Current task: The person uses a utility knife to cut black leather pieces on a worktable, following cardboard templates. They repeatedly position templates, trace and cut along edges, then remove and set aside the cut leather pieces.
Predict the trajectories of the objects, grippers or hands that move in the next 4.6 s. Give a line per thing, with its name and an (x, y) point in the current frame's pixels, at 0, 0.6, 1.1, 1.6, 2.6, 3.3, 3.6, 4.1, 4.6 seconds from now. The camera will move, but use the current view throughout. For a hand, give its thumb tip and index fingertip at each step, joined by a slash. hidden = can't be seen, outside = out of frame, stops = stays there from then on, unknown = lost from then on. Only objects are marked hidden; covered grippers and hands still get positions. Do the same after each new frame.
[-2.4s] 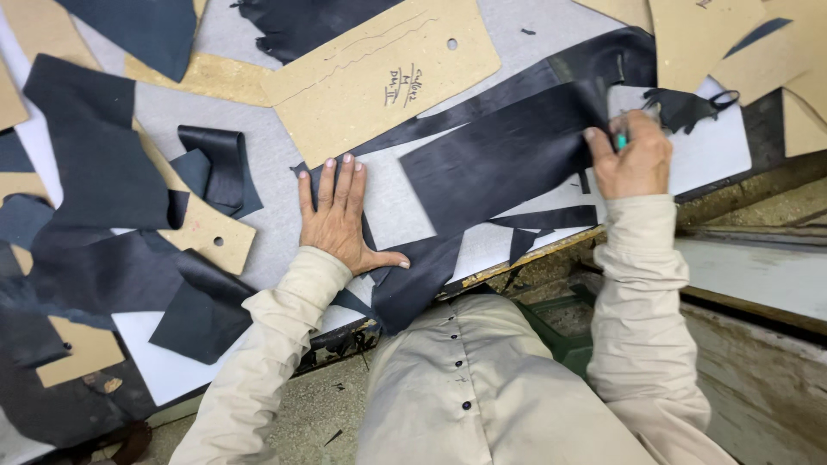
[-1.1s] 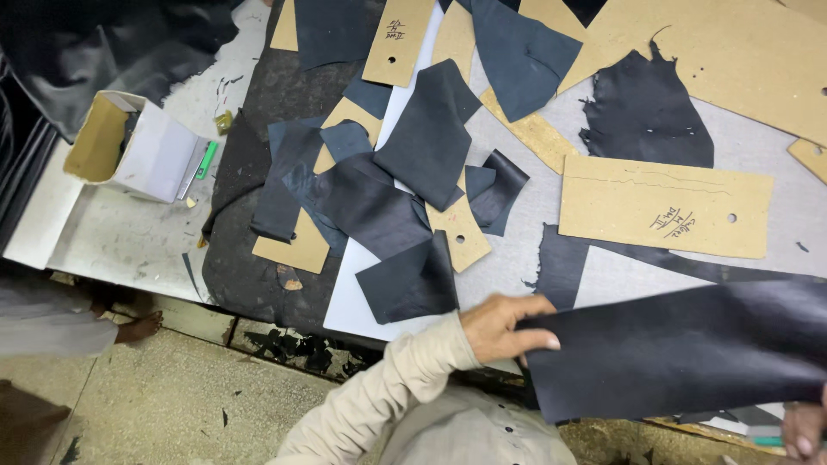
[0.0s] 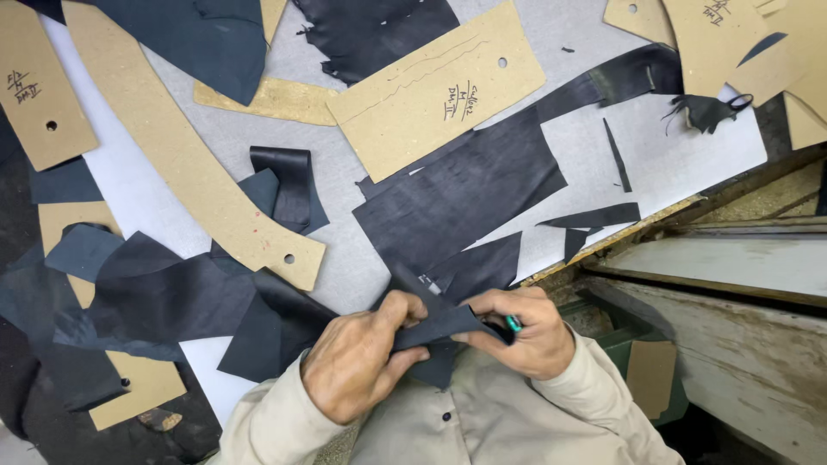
green utility knife: (512, 323) (520, 262) (505, 212) (457, 248) (584, 218) (596, 191) (555, 155) (562, 157) (555, 154)
rectangular black leather piece: (433, 329) (445, 230) (452, 200) (478, 208) (460, 211) (474, 242) (449, 201) stops
left hand: (423, 354)/(421, 303) (399, 256)/(362, 243) (391, 268)/(375, 260) (429, 275)/(377, 219) (373, 274)/(374, 259) (362, 260)/(356, 254) (365, 231)/(344, 213) (367, 222)/(349, 207) (353, 246)/(325, 224)
right hand: (463, 340)/(463, 293) (502, 244)/(505, 213) (503, 214)/(488, 183) (450, 240)/(435, 210) (564, 213)/(557, 202) (561, 186)/(566, 178) (534, 149)/(545, 141) (548, 146)/(552, 138) (523, 165)/(545, 159)

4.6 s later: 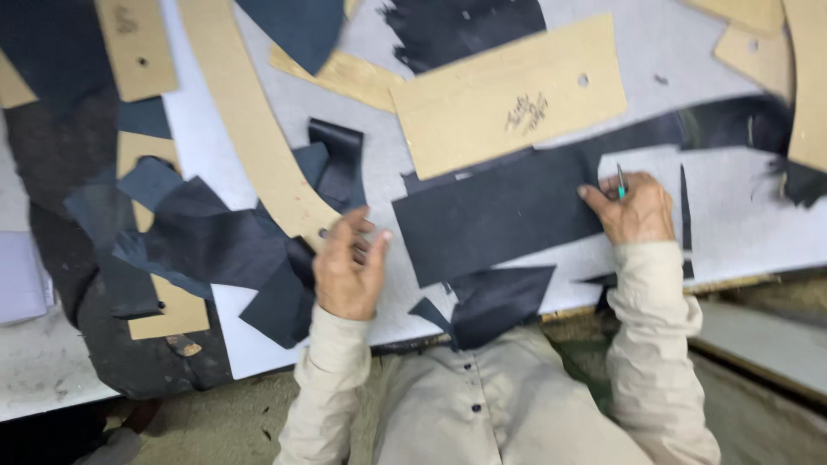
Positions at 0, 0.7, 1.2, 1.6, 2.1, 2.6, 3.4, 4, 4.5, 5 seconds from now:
green utility knife: (622, 187) hidden hidden hidden (542, 273) (576, 258) (675, 77) outside outside (599, 323)
rectangular black leather piece: hidden (520, 236) outside hidden hidden hidden hidden hidden hidden hidden
rectangular black leather piece: (498, 213) (544, 190) outside outside hidden hidden hidden hidden hidden hidden
wide rectangular cardboard cuff template: (508, 97) (508, 97) (508, 97) (508, 97) (508, 97) (508, 97) (519, 92) (659, 418) outside outside
left hand: (387, 235)/(366, 208) (423, 259)/(427, 235) (124, 98)/(131, 79) outside (201, 137)/(203, 111) unknown
right hand: (583, 191)/(608, 190) (605, 164)/(621, 128) outside unknown

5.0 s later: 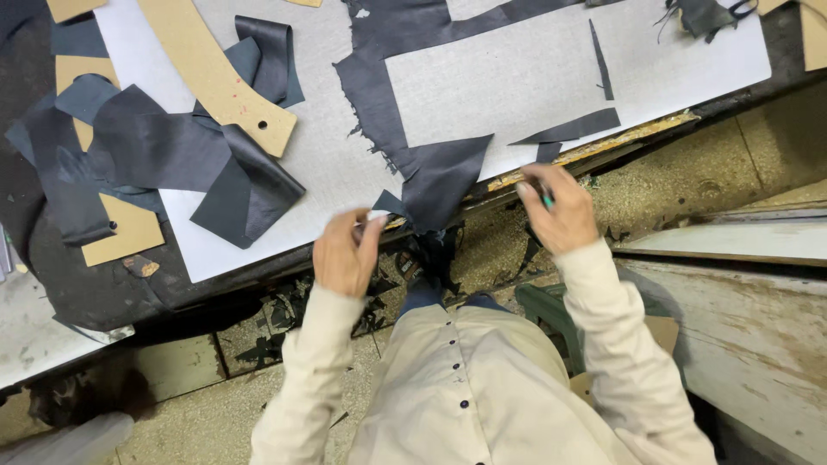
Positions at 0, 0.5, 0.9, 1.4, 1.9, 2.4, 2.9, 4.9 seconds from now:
green utility knife: (547, 198) (478, 146) (513, 110) (525, 143) (568, 188) (744, 96) (761, 37) hidden
ragged black leather remnant: (372, 103) (398, 114) (438, 77) (451, 99) (459, 88) (449, 83) (438, 88) (449, 92)
left hand: (383, 221)/(368, 213) (389, 96)/(390, 90) (391, 97)/(367, 59) (411, 197)/(395, 178) (508, 182)/(469, 108) (497, 173)/(451, 113) (477, 174)/(438, 123) (573, 223)/(538, 150)
right hand: (522, 189)/(526, 170) (459, 154)/(469, 145) (484, 116)/(494, 100) (500, 144)/(514, 133) (555, 173)/(571, 164) (718, 75)/(750, 62) (730, 21)/(736, 7) unknown

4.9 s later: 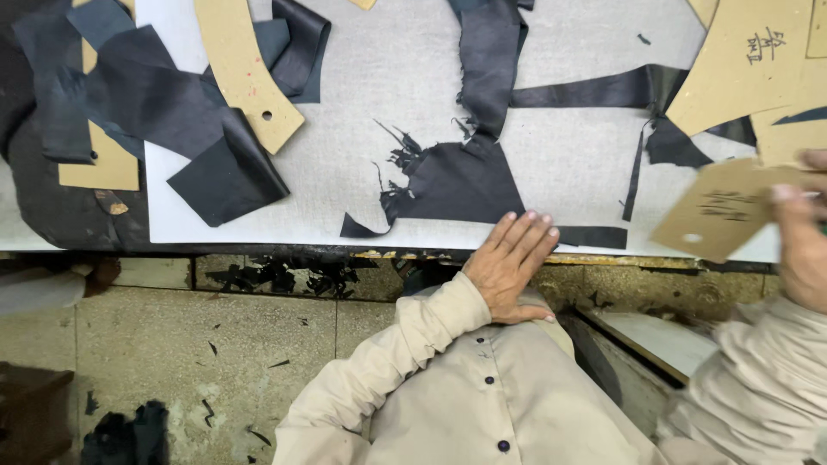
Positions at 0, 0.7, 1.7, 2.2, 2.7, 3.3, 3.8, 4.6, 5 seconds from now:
green utility knife: hidden (563, 240) (586, 211) (644, 226) (780, 204) outside outside outside outside
small labelled cardboard tab template: hidden (473, 198) (513, 186) (587, 176) (747, 130) outside (802, 41) stops
left hand: (548, 313)/(544, 229) (434, 234)/(426, 214) (444, 289)/(439, 272) (414, 318)/(407, 323) unknown

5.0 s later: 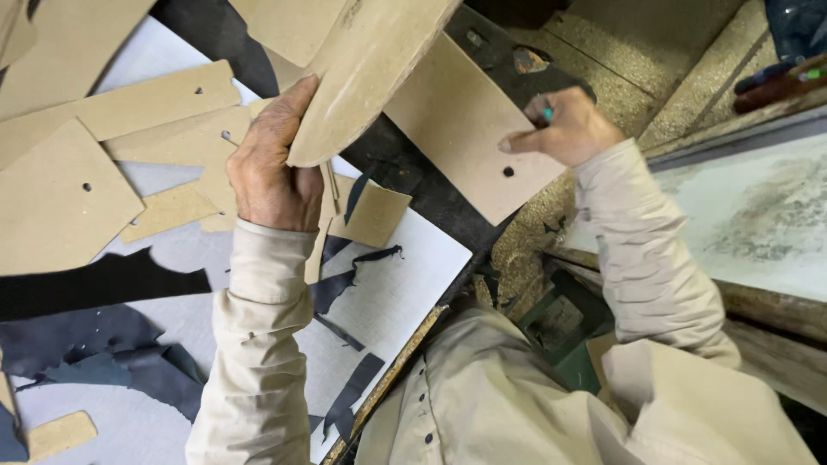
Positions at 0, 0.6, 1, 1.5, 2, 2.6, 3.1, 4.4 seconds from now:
green utility knife: (547, 115) (763, 121) (630, 121) (543, 191) (396, 366) (347, 333) (354, 304) (271, 436)
large rounded cardboard template: (368, 65) (175, 84) (505, 29) (486, 70) (486, 70) hidden hidden hidden
long rectangular cardboard template: (465, 129) (596, 155) (553, 160) (577, 166) hidden hidden hidden hidden
left hand: (302, 126)/(304, 84) (232, 111)/(231, 97) (400, 152)/(413, 89) (460, 387)/(454, 360) (406, 390)/(419, 395) (412, 403)/(412, 410) (402, 416)/(401, 418) outside
right hand: (509, 148)/(533, 130) (669, 135)/(683, 120) (589, 118)/(587, 116) (507, 182)/(512, 164) (377, 380)/(375, 387) (342, 354)/(345, 344) (335, 326)/(348, 315) (255, 439)/(274, 426)

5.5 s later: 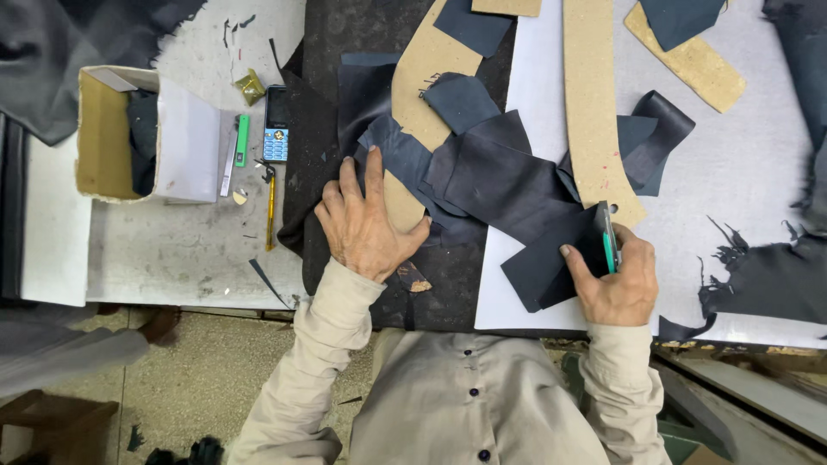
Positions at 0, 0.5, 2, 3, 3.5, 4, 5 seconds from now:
green utility knife: (609, 243) (675, 239) (413, 264) (444, 223) (435, 298) (680, 377) (801, 330)
short curved cardboard template: (420, 110) (383, 98) (413, 101) (404, 132) (404, 132) (404, 132) hidden
small plain cardboard tab template: hidden (379, 220) (379, 220) (414, 238) (290, 297) (664, 368) (814, 295)
folded black leather piece: (556, 261) (598, 230) (570, 267) stops
dark leather strip: (381, 136) (369, 137) (396, 113) (373, 122) (373, 122) (373, 122) hidden
left hand: (424, 225)/(372, 151) (358, 183)/(347, 133) (420, 186)/(366, 120) (417, 230)/(384, 212) (273, 289)/(250, 269) (581, 374)/(568, 349) (731, 315)/(733, 298)
right hand: (575, 251)/(615, 234) (641, 231)/(659, 232) (433, 275)/(420, 242) (454, 233)/(451, 218) (460, 300)/(453, 266) (657, 380)/(659, 357) (791, 326)/(798, 314)

